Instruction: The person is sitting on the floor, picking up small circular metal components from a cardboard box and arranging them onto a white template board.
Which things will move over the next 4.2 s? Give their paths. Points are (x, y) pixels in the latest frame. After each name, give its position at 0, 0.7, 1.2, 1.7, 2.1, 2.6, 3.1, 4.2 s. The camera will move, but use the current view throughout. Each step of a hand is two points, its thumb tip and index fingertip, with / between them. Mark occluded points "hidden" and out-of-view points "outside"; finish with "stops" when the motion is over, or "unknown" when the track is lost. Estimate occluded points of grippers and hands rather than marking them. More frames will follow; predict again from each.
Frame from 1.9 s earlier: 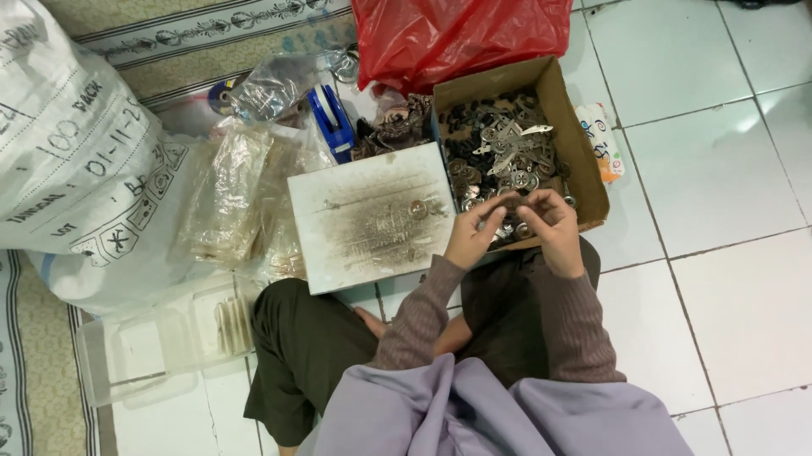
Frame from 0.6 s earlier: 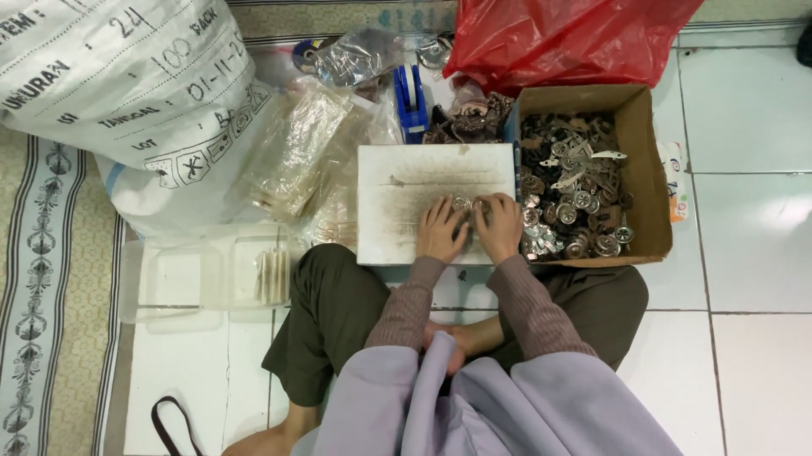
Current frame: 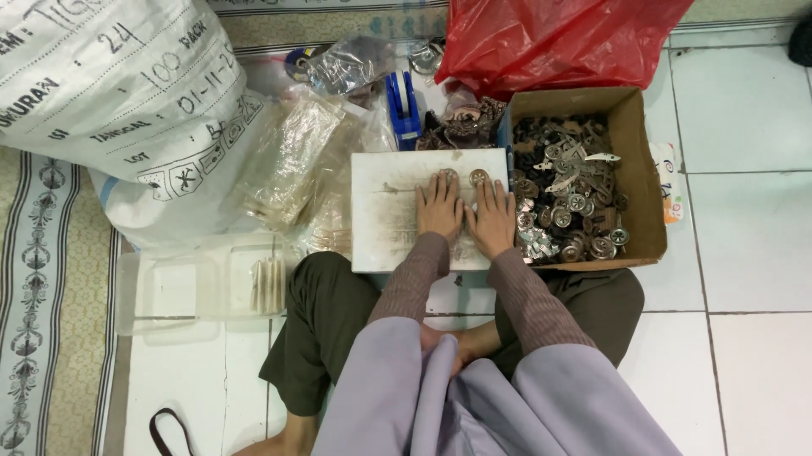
round silver metal disc: hidden hidden hidden hidden hidden (565, 211) (508, 199) (433, 185)
left hand: (462, 198)/(456, 175) (462, 201)/(461, 178) (453, 195)/(446, 174) (562, 222)/(573, 197) (546, 233)/(551, 209) (558, 215)/(556, 205) (527, 199)/(520, 193) (447, 208)/(441, 192)
right hand: (466, 205)/(480, 183) (465, 206)/(475, 182) (493, 205)/(506, 182) (569, 223)/(582, 211) (558, 227)/(567, 211) (565, 217)/(582, 202) (549, 220)/(561, 202) (449, 207)/(458, 184)

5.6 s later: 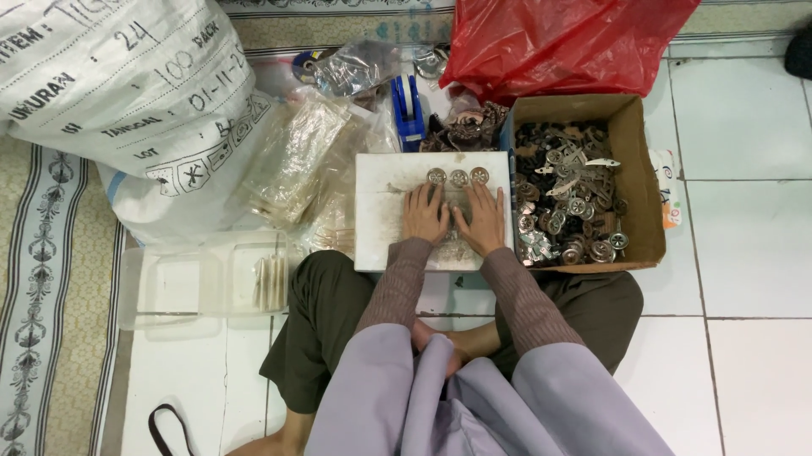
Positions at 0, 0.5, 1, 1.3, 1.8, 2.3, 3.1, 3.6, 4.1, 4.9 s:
round silver metal disc: hidden hidden hidden (561, 220) (562, 217) (562, 215) (564, 217) (553, 209) (492, 201) (480, 200)
left hand: (446, 203)/(441, 183) (530, 206)/(531, 191) (539, 227)/(546, 208) (545, 225)/(547, 210) (567, 215)/(563, 206) (567, 224)/(566, 215) (572, 223)/(572, 204) (561, 215)/(555, 200) (497, 208)/(490, 192) (475, 207)/(468, 181)
right hand: (454, 205)/(464, 186) (557, 206)/(557, 202) (556, 225)/(565, 213) (557, 223)/(563, 212) (575, 214)/(581, 209) (572, 212)/(571, 206) (584, 215)/(578, 208) (571, 210)/(570, 202) (506, 199)/(505, 202) (486, 212)/(484, 194)

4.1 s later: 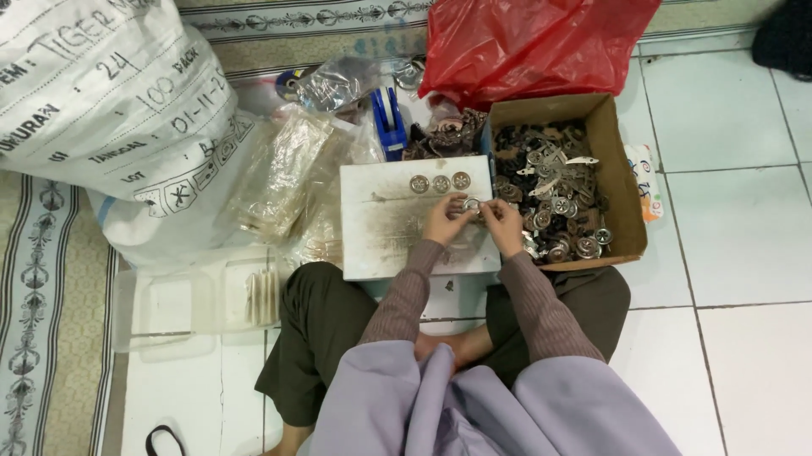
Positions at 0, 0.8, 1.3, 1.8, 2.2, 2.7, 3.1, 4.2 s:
left hand: (474, 212)/(466, 197) (453, 212)/(445, 188) (456, 211)/(450, 189) (502, 199)/(496, 179) (527, 231)/(529, 204) (523, 234)/(528, 207) (526, 230)/(530, 206) (541, 207)/(538, 201)
right hand: (482, 203)/(481, 206) (463, 217)/(460, 199) (463, 215)/(465, 197) (550, 204)/(546, 200) (539, 222)/(545, 199) (537, 222)/(541, 205) (538, 220)/(543, 208) (553, 205)/(553, 199)

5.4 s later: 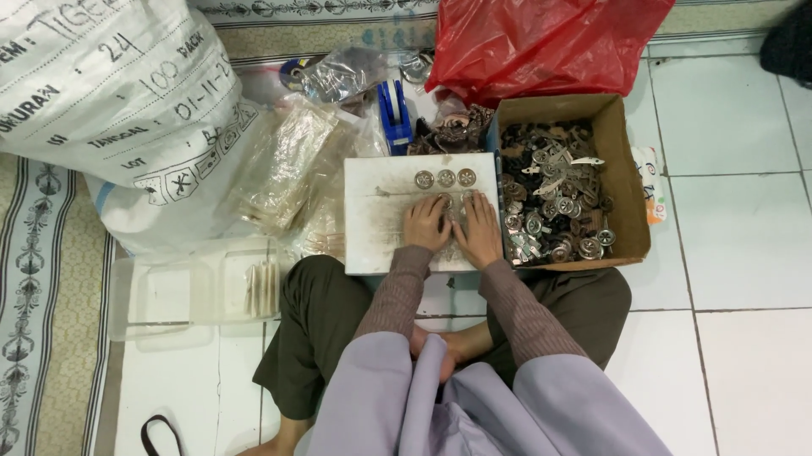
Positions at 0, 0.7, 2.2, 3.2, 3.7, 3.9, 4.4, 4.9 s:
round silver metal disc: hidden hidden hidden (556, 218) (524, 205) (478, 203) (432, 205) (431, 202)
left hand: (448, 217)/(446, 199) (448, 215)/(450, 199) (529, 221)/(529, 204) (550, 227)/(545, 215) (524, 205)/(521, 198) (467, 206)/(473, 197) (433, 221)/(429, 206) (442, 223)/(435, 206)
right hand: (453, 220)/(464, 196) (455, 221)/(463, 201) (541, 231)/(546, 206) (570, 213)/(559, 208) (533, 210)/(532, 200) (490, 206)/(486, 195) (444, 225)/(446, 202) (446, 222)/(452, 202)

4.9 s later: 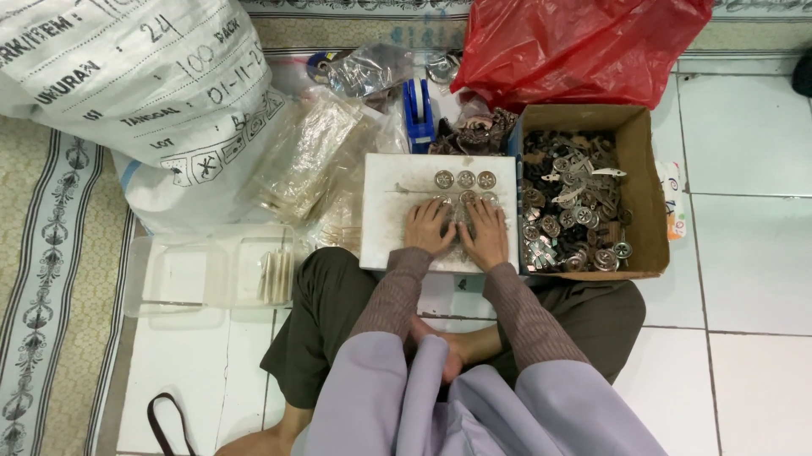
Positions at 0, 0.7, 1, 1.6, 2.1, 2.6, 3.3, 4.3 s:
left hand: (455, 222)/(449, 204) (453, 222)/(448, 204) (453, 222)/(449, 203) (453, 221)/(449, 203) (449, 215)/(443, 194) (557, 218)/(562, 196) (538, 233)/(542, 214) (570, 215)/(564, 214)
right hand: (459, 221)/(467, 202) (458, 224)/(465, 202) (458, 224)/(464, 202) (456, 227)/(465, 203) (485, 211)/(496, 189) (562, 225)/(563, 216) (554, 233)/(557, 214) (584, 219)/(581, 213)

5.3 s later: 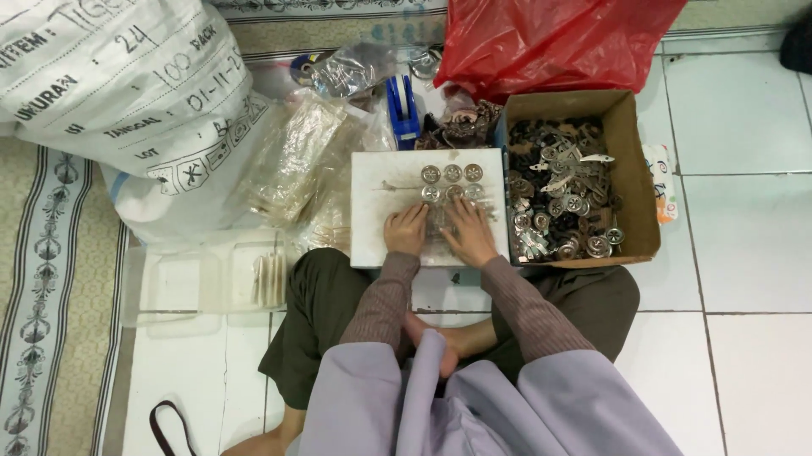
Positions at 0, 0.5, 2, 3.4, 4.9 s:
left hand: (425, 215)/(429, 205) (436, 221)/(435, 213) (531, 227)/(536, 208) (557, 210)/(550, 209) (540, 205)/(543, 206)
right hand: (440, 229)/(442, 205) (438, 230)/(441, 203) (541, 227)/(544, 206) (546, 214)/(561, 197) (558, 213)/(563, 211)

